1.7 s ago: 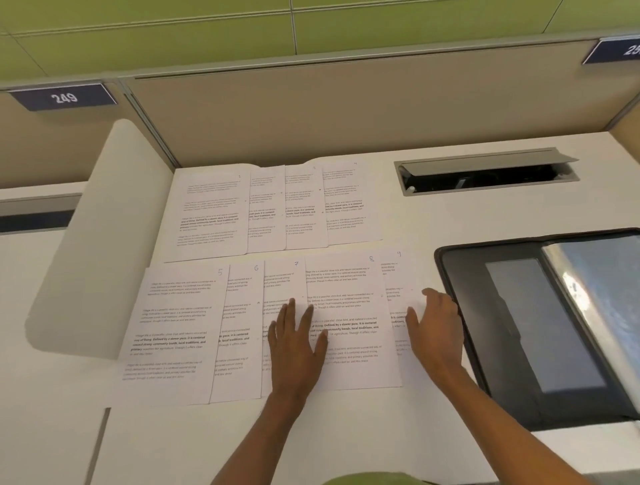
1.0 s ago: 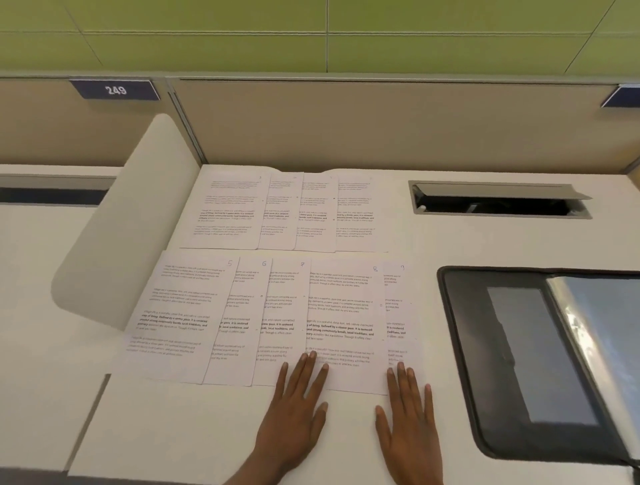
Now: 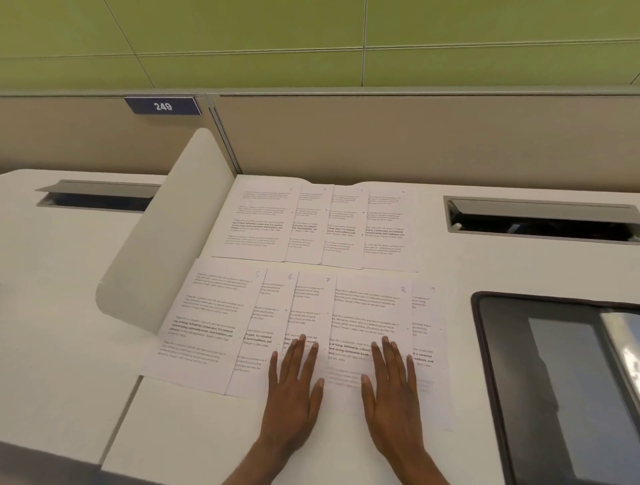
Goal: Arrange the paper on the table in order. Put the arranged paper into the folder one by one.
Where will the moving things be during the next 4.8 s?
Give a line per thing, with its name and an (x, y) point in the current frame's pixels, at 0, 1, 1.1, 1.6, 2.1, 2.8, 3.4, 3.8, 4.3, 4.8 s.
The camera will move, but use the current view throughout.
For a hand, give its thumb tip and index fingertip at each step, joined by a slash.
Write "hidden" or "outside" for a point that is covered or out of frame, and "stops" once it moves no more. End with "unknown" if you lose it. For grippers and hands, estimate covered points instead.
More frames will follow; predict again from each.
printed paper sheet numbered 1: (258, 219) (258, 219) (256, 220) (258, 217) (295, 229) (506, 346) outside outside outside outside
black zip folder with clear sleeves: (585, 395) (585, 395) (585, 395) (585, 395) (585, 395) (585, 395) (528, 407) (510, 417) (504, 423) (524, 428)
left hand: (320, 378)/(314, 342) (238, 240)/(231, 225) (238, 240)/(231, 225) (237, 237)/(228, 221) (258, 219)/(249, 221) (462, 330)/(461, 321) (575, 404)/(562, 365) (555, 405)/(542, 367) (618, 328)/(610, 308) (623, 326)/(620, 320)
right hand: (366, 376)/(376, 345) (276, 228)/(296, 217) (274, 224)/(293, 216) (279, 224)/(277, 219) (323, 244)/(323, 237) (559, 340)/(551, 324) outside outside outside outside

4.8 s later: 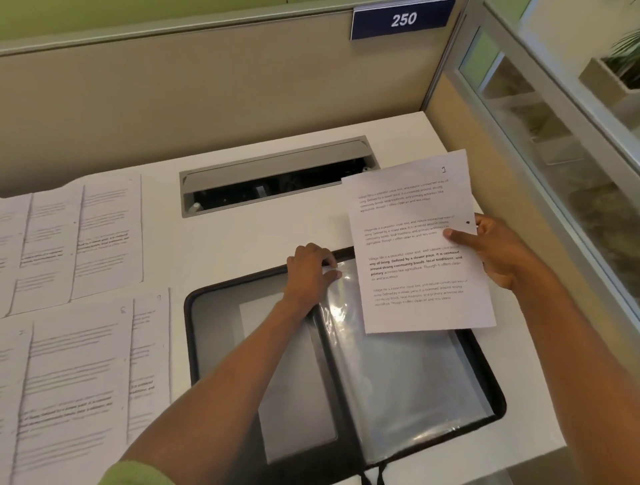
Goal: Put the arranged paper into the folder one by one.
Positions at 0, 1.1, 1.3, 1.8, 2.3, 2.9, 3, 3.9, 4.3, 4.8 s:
printed paper sheet numbered 1: (419, 245) (397, 172) (370, 169) (332, 183) (336, 216) (335, 215) (335, 216) (356, 227) (356, 228) (356, 252)
left hand: (339, 273)/(335, 268) (337, 272)/(339, 271) (346, 268)/(350, 261) (343, 270)/(344, 266) (355, 271)/(351, 262) (394, 247)/(402, 250) (397, 245)/(403, 248) (300, 215)/(301, 214) (307, 215)/(298, 218) (310, 248)/(305, 251)
right hand: (445, 232)/(442, 222) (429, 153)/(425, 139) (401, 144)/(392, 135) (353, 155)/(345, 151) (356, 198)/(353, 189) (364, 200)/(360, 195) (365, 203)/(361, 199) (390, 224)/(384, 216) (386, 207)/(384, 206) (388, 225)/(389, 223)

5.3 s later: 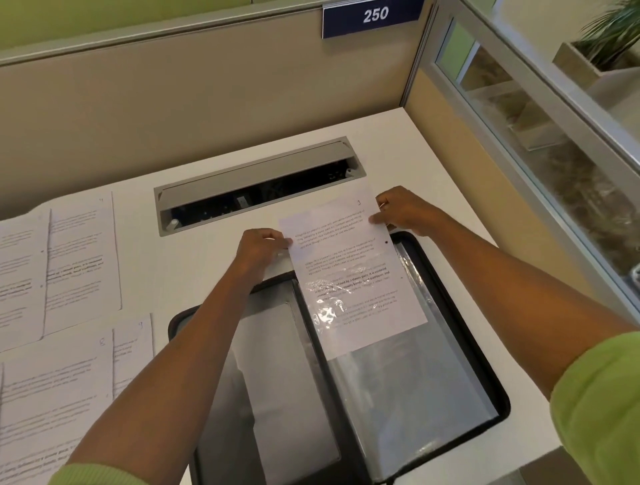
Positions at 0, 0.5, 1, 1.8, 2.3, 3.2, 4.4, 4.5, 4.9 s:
printed paper sheet numbered 1: (350, 275) (357, 287) (369, 311) (381, 338) (383, 348) (390, 352) (396, 359) (397, 363) (390, 359)
left hand: (293, 242)/(285, 247) (298, 243)/(287, 250) (306, 245)/(303, 248) (335, 281)/(330, 268) (336, 278)/(331, 271) (343, 279)/(336, 274) (352, 284)/(352, 255) (349, 291)/(345, 258) (369, 346)/(356, 312)
right hand: (371, 223)/(373, 217) (369, 221)/(369, 211) (373, 226)/(371, 224) (384, 259)/(381, 245) (388, 264)/(385, 254) (394, 244)/(389, 252) (394, 256)/(390, 244) (401, 279)/(400, 264) (400, 408)/(414, 371)

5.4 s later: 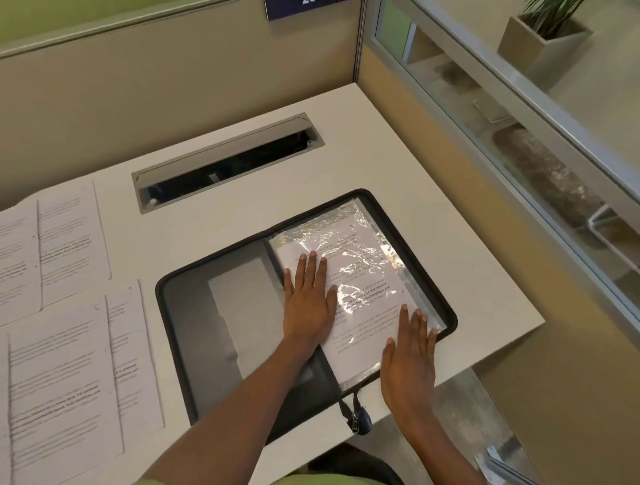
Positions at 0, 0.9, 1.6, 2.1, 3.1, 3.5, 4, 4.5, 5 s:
printed paper sheet numbered 1: (354, 297) (282, 301) (253, 351) (269, 364) stops
black zip folder with clear sleeves: (302, 318) (311, 313) (318, 313) (328, 290) stops
left hand: (334, 284)/(321, 257) (223, 247)/(254, 258) (183, 314)/(172, 305) (228, 323)/(211, 298) outside outside outside outside outside
right hand: (392, 340)/(409, 309) (319, 388)/(307, 353) (271, 347)/(271, 312) (233, 388)/(245, 343) outside outside outside outside outside

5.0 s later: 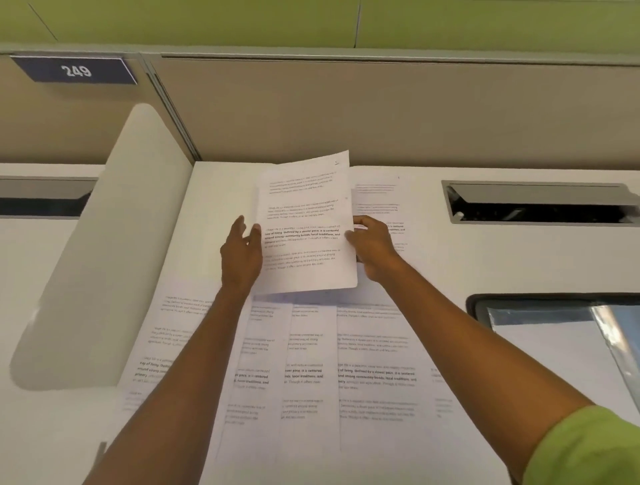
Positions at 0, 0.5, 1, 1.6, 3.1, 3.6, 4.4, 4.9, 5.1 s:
printed paper sheet numbered 2: (305, 226) (421, 276) (615, 361) outside outside outside (618, 256) (613, 261) (609, 259)
black zip folder with clear sleeves: (580, 355) (580, 355) (580, 355) (564, 408) (596, 408) (606, 408) (618, 411) (629, 412) (635, 411)
left hand: (257, 225)/(242, 217) (373, 273)/(375, 265) (565, 355)/(560, 342) (619, 330)/(610, 310) (634, 315)/(627, 320) (635, 312)/(632, 310) outside outside outside
right hand: (350, 236)/(344, 224) (482, 284)/(474, 272) outside outside outside outside outside stops

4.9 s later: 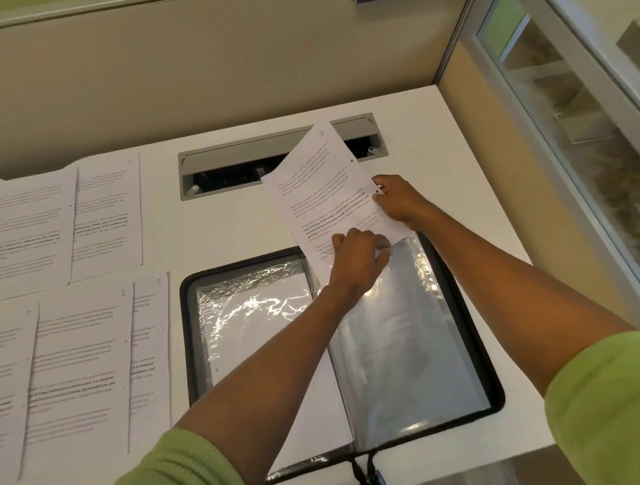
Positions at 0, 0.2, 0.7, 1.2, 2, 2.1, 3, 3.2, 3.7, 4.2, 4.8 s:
printed paper sheet numbered 2: (335, 203) (331, 202) (340, 206) (353, 205) (360, 239) (360, 240) (380, 301) (381, 303) (385, 318) (387, 324) (390, 325)
left hand: (384, 246)/(388, 247) (398, 240)/(405, 239) (399, 232)/(406, 229) (302, 201)/(286, 200) (308, 208)/(298, 212) (308, 211)/(298, 214) (326, 243)/(318, 238) (339, 253)/(330, 238) (339, 248)/(341, 240) (344, 250)/(341, 247) (345, 249)/(345, 245)
right hand: (376, 193)/(368, 187) (375, 190)/(364, 185) (386, 214)/(377, 207) (398, 223)/(389, 212) (386, 200)/(393, 199) (386, 203)/(392, 200) (388, 232)/(386, 218) (385, 243)/(376, 221) (389, 238)/(386, 227) (396, 243)/(396, 236) (395, 231)/(394, 232)

